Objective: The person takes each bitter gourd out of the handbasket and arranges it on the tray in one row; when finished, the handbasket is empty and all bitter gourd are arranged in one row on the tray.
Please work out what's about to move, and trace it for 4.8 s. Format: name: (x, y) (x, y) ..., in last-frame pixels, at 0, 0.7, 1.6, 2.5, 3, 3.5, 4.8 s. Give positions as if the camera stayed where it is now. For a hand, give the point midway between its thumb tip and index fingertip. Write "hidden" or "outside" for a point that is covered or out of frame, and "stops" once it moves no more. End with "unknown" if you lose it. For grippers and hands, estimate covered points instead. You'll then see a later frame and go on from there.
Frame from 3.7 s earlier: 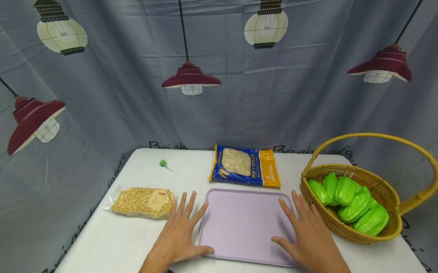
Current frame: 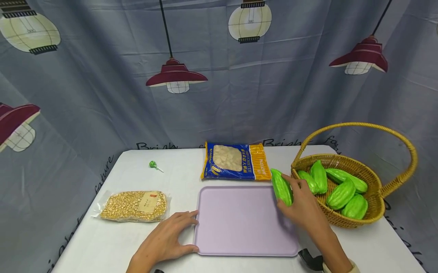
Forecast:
green bitter gourd: (281, 188) (253, 196) (227, 201) (216, 200) (215, 202) stops
right hand: (286, 188) (259, 196) (230, 201) (215, 199) (215, 198) (224, 196) (285, 177)

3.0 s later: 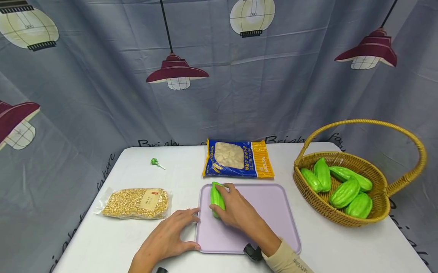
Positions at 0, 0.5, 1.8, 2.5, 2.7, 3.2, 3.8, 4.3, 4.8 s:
right hand: (217, 195) (226, 194) (288, 176) (311, 171) (315, 171) (319, 171) (316, 174) (320, 174) (320, 173)

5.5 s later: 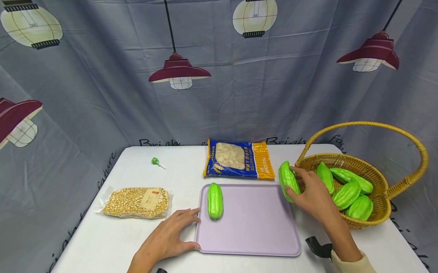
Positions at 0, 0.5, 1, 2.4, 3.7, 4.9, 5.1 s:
green bitter gourd: (289, 181) (268, 187) (253, 189) (231, 198) stops
right hand: (293, 179) (272, 184) (257, 185) (234, 195) (259, 177) (318, 165) (324, 166)

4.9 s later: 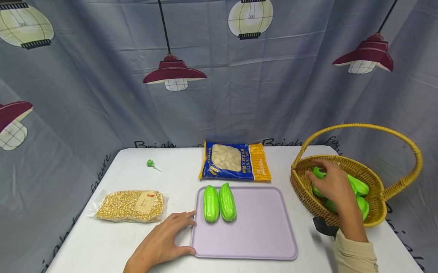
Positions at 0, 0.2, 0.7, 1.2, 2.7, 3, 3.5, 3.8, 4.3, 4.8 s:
green bitter gourd: (318, 180) (319, 180) (319, 180) (315, 180) (327, 178) (322, 180) (303, 181) (289, 181) (269, 188) (256, 194)
right hand: (315, 167) (320, 168) (324, 174) (321, 176) (333, 173) (326, 175) (305, 178) (290, 178) (271, 185) (256, 192)

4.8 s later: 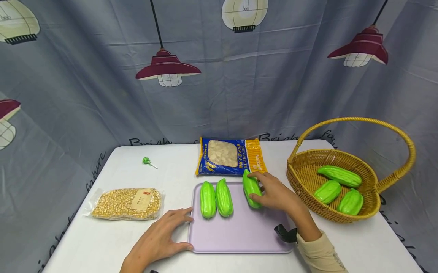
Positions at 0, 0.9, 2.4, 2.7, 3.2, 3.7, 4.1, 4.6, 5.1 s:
green bitter gourd: (252, 190) (239, 196) stops
green bitter gourd: (328, 192) (328, 192) (328, 192) (328, 192) (328, 192) (329, 191) (317, 184) (321, 177) (328, 172)
right hand: (253, 187) (239, 193) (274, 172) (289, 169) (314, 167) (335, 182) (322, 186) (322, 178) (327, 169)

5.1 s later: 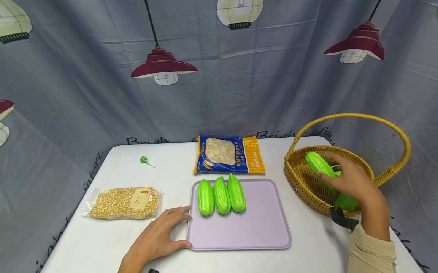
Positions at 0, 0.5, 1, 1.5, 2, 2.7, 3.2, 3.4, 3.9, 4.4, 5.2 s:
green bitter gourd: (321, 168) (313, 168) (299, 171) (285, 175) (272, 177) (258, 187) (252, 192) stops
right hand: (324, 166) (316, 165) (301, 168) (287, 173) (276, 176) (260, 181) (254, 184) (253, 184) (253, 183) (271, 173) (312, 165)

